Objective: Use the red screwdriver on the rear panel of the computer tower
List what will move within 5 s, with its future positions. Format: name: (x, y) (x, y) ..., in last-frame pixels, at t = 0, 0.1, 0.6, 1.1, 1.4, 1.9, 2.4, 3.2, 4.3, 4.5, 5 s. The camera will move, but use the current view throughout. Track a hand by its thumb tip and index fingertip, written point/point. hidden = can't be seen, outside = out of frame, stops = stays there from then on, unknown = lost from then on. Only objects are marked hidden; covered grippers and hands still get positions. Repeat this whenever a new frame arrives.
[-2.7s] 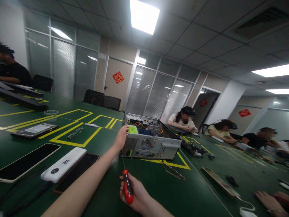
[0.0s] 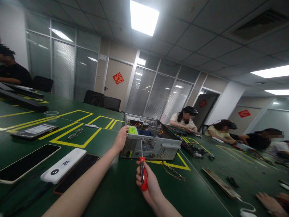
red and black screwdriver: (142, 163) (141, 164) (140, 165) (141, 161) (142, 159) (144, 160) (149, 157) (151, 152) (151, 155) (148, 156) (148, 157)
right hand: (141, 159)/(137, 162) (140, 160)/(137, 163) (139, 160)/(136, 164) (144, 169)/(139, 161) (147, 169)/(138, 164) (146, 164)/(139, 164) (153, 169)/(150, 155) (155, 163)/(152, 159) (154, 163)/(154, 150) (149, 166)/(150, 153) (150, 166)/(150, 152)

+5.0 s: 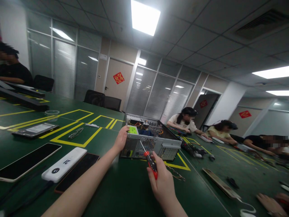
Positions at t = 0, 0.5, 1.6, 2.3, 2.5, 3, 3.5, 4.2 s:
red and black screwdriver: (148, 157) (148, 157) (138, 157) (136, 156) (135, 153) (137, 154) (134, 154) (132, 154)
right hand: (150, 166)/(151, 152) (151, 166)/(149, 153) (141, 171)/(137, 163) (136, 171)/(134, 162) (137, 163)/(134, 154) (138, 163)/(137, 153) (133, 166)/(133, 152) (132, 167)/(128, 157)

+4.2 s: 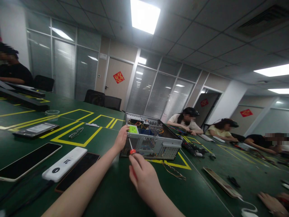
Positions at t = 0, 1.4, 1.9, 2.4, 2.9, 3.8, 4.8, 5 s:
red and black screwdriver: (133, 153) (137, 153) (135, 153) (136, 152) (136, 152) (135, 152) (147, 153) (147, 152)
right hand: (133, 167)/(128, 156) (136, 162)/(136, 148) (136, 163)/(134, 151) (137, 163)/(134, 152) (139, 161)/(134, 148) (138, 164)/(134, 150) (150, 164)/(145, 152) (149, 163)/(145, 152)

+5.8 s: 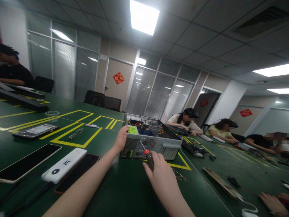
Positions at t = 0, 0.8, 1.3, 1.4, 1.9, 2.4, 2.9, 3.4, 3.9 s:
right hand: (149, 163)/(149, 157) (154, 160)/(150, 155) (152, 162)/(148, 156) (153, 156)/(151, 158) (154, 160)/(151, 156) (152, 161)/(148, 155) (151, 161)/(146, 153) (151, 164)/(145, 156) (149, 171)/(148, 158)

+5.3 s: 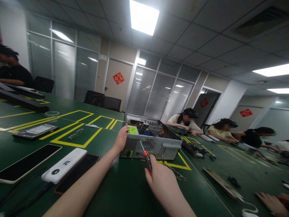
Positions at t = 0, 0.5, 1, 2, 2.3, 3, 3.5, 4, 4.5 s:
red and black screwdriver: (146, 156) (140, 153) (139, 154) (139, 154) (136, 152) (139, 152) (140, 151) (141, 151) (140, 154)
right hand: (150, 169)/(149, 157) (143, 164)/(142, 153) (143, 165)/(142, 153) (143, 161)/(141, 154) (141, 166)/(135, 156) (141, 159)/(141, 155) (143, 156)/(142, 156) (147, 165)/(140, 157) (141, 161)/(141, 156)

